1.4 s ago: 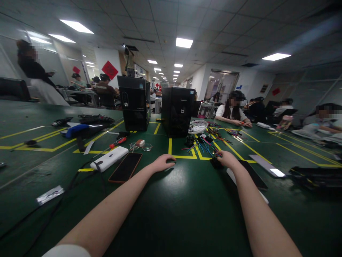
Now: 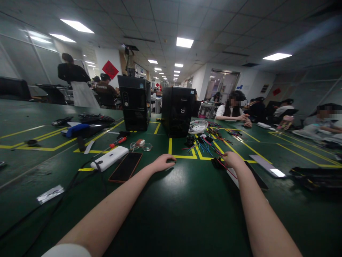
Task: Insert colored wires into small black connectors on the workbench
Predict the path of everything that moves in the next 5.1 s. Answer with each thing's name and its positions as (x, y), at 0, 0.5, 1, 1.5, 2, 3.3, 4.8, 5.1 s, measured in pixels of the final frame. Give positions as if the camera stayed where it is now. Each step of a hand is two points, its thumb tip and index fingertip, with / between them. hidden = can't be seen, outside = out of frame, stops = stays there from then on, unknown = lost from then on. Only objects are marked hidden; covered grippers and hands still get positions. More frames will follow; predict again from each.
black connector socket with colored wires: (217, 163) (218, 163) (217, 163) (217, 163) (218, 163) (219, 162) (218, 162) (205, 158)
right hand: (223, 158)/(222, 158) (225, 160)/(222, 157) (225, 161)/(220, 158) (226, 160)/(221, 157) (224, 162)/(220, 158) (225, 156)/(226, 160) (223, 164)/(222, 166) (206, 159)/(208, 160)

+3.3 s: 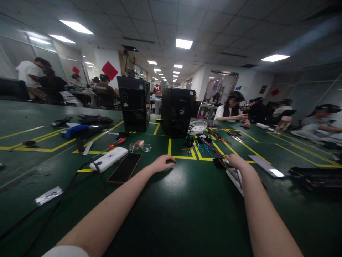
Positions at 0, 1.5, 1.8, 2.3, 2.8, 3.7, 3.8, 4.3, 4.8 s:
black connector socket with colored wires: (219, 163) (217, 162) (205, 158) (172, 162) stops
left hand: (174, 165)/(176, 162) (174, 165)/(176, 162) (174, 164)/(176, 162) (169, 153)/(170, 157) (169, 156)/(169, 159) (169, 155)/(172, 158) stops
right hand: (224, 156)/(225, 160) (223, 165)/(222, 166) (206, 160)/(208, 161) (177, 166)/(172, 161) (174, 168)/(172, 162) stops

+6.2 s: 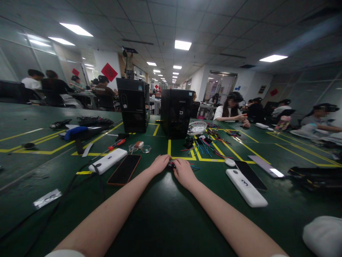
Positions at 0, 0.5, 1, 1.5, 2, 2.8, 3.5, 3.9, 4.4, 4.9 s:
left hand: (169, 157)/(173, 159) (169, 157)/(173, 159) (170, 156)/(173, 159) (174, 168)/(175, 161) stops
right hand: (175, 169)/(172, 164) (175, 169)/(172, 163) (176, 168)/(171, 163) (176, 163)/(174, 163) (177, 163)/(174, 163) (177, 163)/(174, 162) (176, 163)/(175, 163) (169, 175)/(169, 173) (181, 163)/(179, 163) (182, 161)/(180, 162)

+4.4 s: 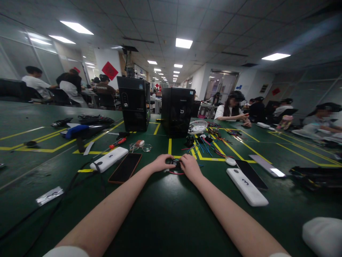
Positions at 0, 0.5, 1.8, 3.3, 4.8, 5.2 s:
black connector socket with colored wires: (177, 164) (178, 164) (175, 160) (176, 163) (217, 163) (218, 165)
right hand: (181, 162)/(180, 162) (182, 160)/(181, 161) (175, 159)/(175, 159) (177, 173)/(176, 171) (217, 167)/(219, 164) (222, 154)/(223, 155)

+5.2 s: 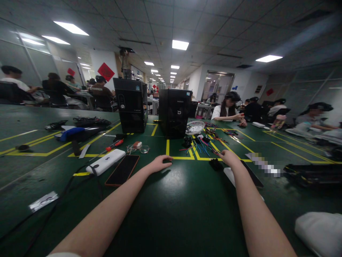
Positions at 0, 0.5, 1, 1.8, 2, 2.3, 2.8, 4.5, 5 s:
right hand: (218, 154)/(220, 155) (219, 160)/(217, 159) (219, 163)/(214, 159) (224, 159)/(222, 156) (224, 160)/(221, 158) (224, 160)/(220, 158) (222, 163)/(218, 159) (223, 165)/(222, 167) (220, 168)/(219, 167)

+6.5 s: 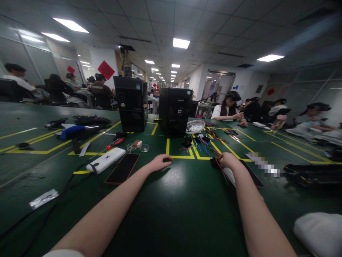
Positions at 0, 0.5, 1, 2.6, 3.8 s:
black connector socket with colored wires: (215, 163) (213, 162) (172, 163) (169, 162) (169, 162)
left hand: (171, 163)/(173, 160) (172, 163)/(173, 160) (172, 167)/(173, 153) (171, 168)/(171, 161) (171, 168)/(171, 162)
right hand: (222, 163)/(218, 162) (218, 164)/(216, 162) (175, 168)/(172, 159) (170, 162)/(167, 162) (170, 161)/(168, 161)

